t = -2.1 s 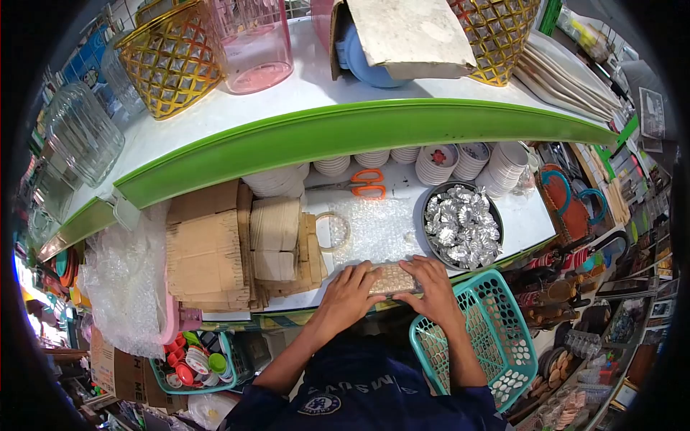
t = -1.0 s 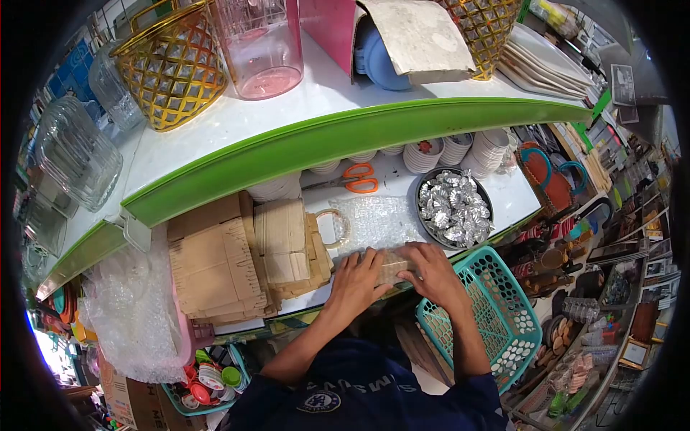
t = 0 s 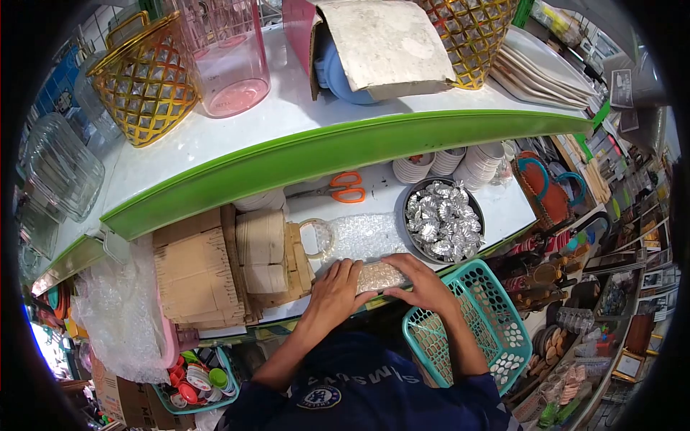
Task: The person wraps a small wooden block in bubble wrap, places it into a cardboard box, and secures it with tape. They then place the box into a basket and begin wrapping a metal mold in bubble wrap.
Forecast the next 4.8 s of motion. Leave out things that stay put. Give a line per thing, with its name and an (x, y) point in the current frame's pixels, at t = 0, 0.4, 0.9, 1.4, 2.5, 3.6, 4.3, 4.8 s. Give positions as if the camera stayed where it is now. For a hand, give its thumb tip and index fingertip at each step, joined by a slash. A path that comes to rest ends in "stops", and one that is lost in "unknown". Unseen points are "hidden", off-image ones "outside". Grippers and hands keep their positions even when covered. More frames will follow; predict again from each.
left hand: (374, 293)/(360, 265) (368, 295)/(359, 270) (362, 296)/(359, 269) (364, 297)/(356, 271) (363, 282)/(352, 267) (360, 279)/(364, 256) (374, 287)/(368, 255) (373, 292)/(369, 259)
right hand: (387, 293)/(384, 259) (388, 292)/(385, 256) (387, 291)/(388, 255) (388, 288)/(389, 256) (388, 274)/(392, 258) (381, 288)/(382, 255) (382, 287)/(382, 253) (389, 292)/(385, 259)

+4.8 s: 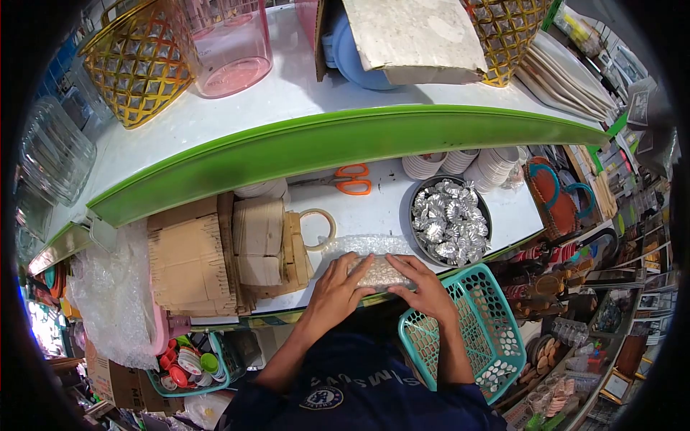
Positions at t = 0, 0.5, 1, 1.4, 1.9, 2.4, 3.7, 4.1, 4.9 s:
small block in bubble wrap: (377, 270) (376, 264) (372, 262) (362, 254) (362, 248) (364, 280) (376, 326) (429, 329) (453, 295)
left hand: (372, 291)/(370, 256) (371, 281)/(364, 257) (369, 272)/(362, 247) (373, 313)/(371, 284) (352, 284)/(355, 268) (366, 307)/(361, 281) (377, 350)/(375, 309) (430, 350)/(436, 313) (445, 311)/(457, 291)
right hand: (388, 292)/(387, 257) (389, 280)/(392, 255) (384, 284)/(377, 255) (380, 276)/(382, 240) (375, 272)/(390, 242) (374, 307)/(387, 273) (405, 340)/(391, 319) (443, 345)/(439, 322) (449, 299)/(452, 302)

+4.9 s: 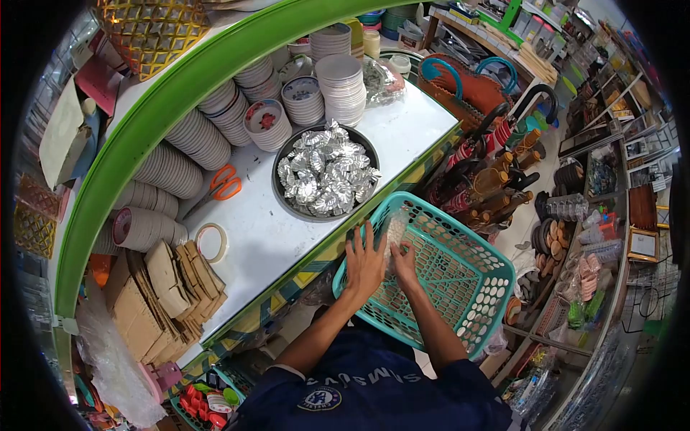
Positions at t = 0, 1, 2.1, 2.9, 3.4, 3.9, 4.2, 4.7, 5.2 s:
small cardboard box: (167, 279) (167, 279) (167, 279) (167, 279) (167, 279) (167, 279) (168, 278) (183, 254) (251, 245)
left hand: (383, 259)/(382, 233) (381, 260)/(372, 243) (385, 243)/(391, 233) (381, 261)/(386, 250) (323, 274)/(326, 267) (236, 298)/(237, 289) (235, 297)/(238, 296) (243, 297)/(236, 283) (233, 271)/(230, 259)
right hand: (391, 242)/(399, 242) (384, 235)/(399, 237) (393, 228)/(406, 232) (398, 233)/(407, 235) (395, 247)/(397, 250) (241, 282)/(241, 276) (172, 287)/(187, 278) (196, 259)/(200, 260) (263, 235)/(264, 208)

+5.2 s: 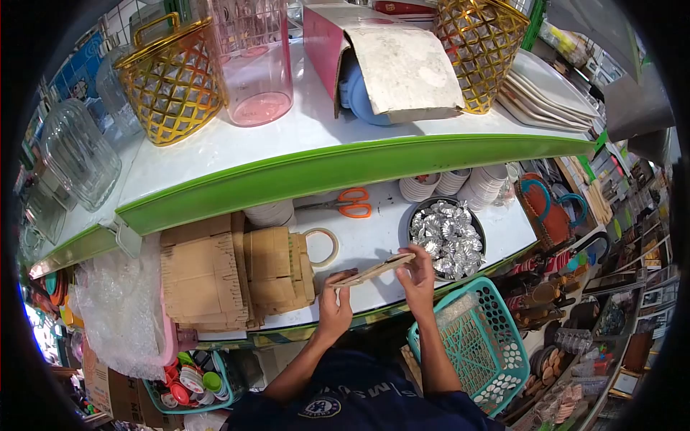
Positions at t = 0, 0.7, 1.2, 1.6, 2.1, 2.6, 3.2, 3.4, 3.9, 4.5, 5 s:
roll of clear tape: (319, 247) (319, 247) (319, 247) (319, 247) (319, 247) (319, 247) (319, 247) (319, 247) (323, 247) (336, 244) (341, 278)
left hand: (346, 285)/(346, 273) (362, 287)/(333, 256) (355, 283)/(355, 261) (343, 277)/(348, 260) (347, 281)/(338, 252) (352, 281)/(338, 253) (358, 283)/(354, 266) (366, 286)/(366, 266) (345, 273)/(345, 251) (340, 265)/(339, 240) (346, 298)/(331, 268)
right hand: (395, 269)/(405, 247) (377, 282)/(395, 255) (383, 278)/(395, 252) (380, 281)/(391, 255) (382, 281)/(386, 258) (388, 276)/(391, 257) (393, 274)/(392, 262) (401, 269)/(400, 258) (401, 267)/(403, 252) (393, 270)/(402, 249) (386, 276)/(405, 245)

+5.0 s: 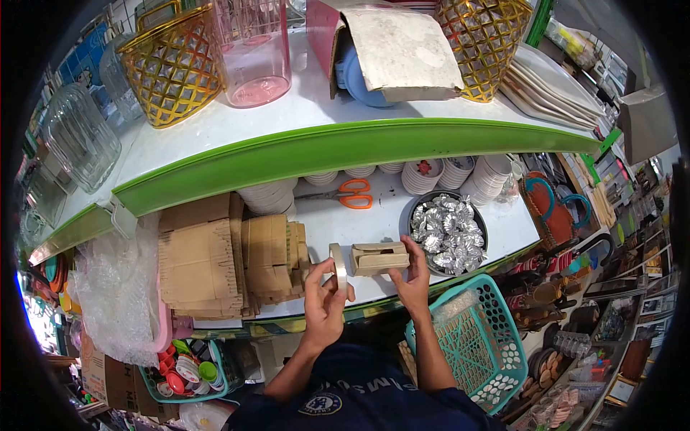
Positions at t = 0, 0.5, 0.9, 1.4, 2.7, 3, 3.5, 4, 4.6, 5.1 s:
roll of clear tape: (337, 267) (355, 289) (364, 298) (351, 298) (345, 298) (346, 295) (347, 292) (341, 294) (338, 297) (337, 301)
left hand: (342, 289)/(327, 257) (359, 316)/(348, 291) (360, 327)/(348, 304) (358, 329)/(346, 309) (359, 326)/(354, 314) (361, 326)/(351, 310) (363, 320)/(360, 308) (358, 320)/(361, 288) (355, 323)/(357, 286) (355, 325)/(362, 293)
right hand: (385, 268)/(405, 238) (406, 301)/(422, 277) (365, 325)/(353, 299) (359, 327)/(345, 311) (359, 320)/(344, 313) (359, 320)/(342, 308) (359, 313)/(346, 307) (369, 306)/(369, 296) stops

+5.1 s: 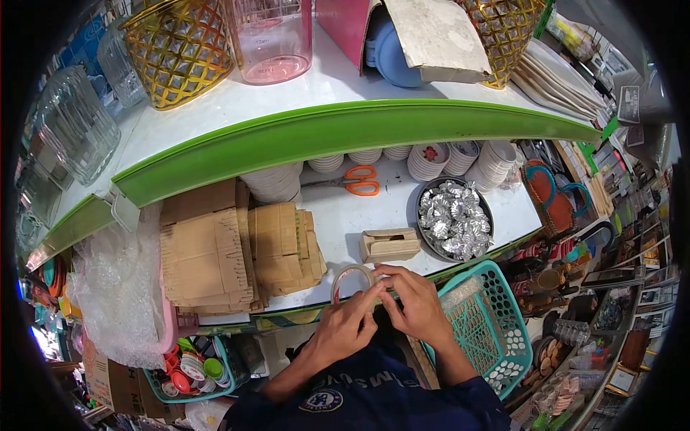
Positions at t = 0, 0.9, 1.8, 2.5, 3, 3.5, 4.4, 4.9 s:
roll of clear tape: (354, 289) (347, 292) (356, 292) (345, 290) (340, 289) (340, 286) stops
orange-handled scissors: (347, 181) (347, 181) (347, 181) (347, 181) (344, 182) (353, 186) (419, 287) (403, 288)
left hand: (370, 314)/(378, 280) (360, 300)/(350, 265) (368, 296)/(356, 264) (350, 291)/(350, 287) (348, 289)/(349, 286) (346, 287)/(348, 284) (336, 275)/(340, 275) (349, 281)/(352, 281)
right hand: (380, 293)/(381, 284) (369, 293)/(369, 288) (372, 297)/(374, 290) (368, 261)/(368, 252) (358, 186)/(353, 180) (366, 193)/(364, 181) (434, 307)/(434, 276) (418, 309)/(416, 277)

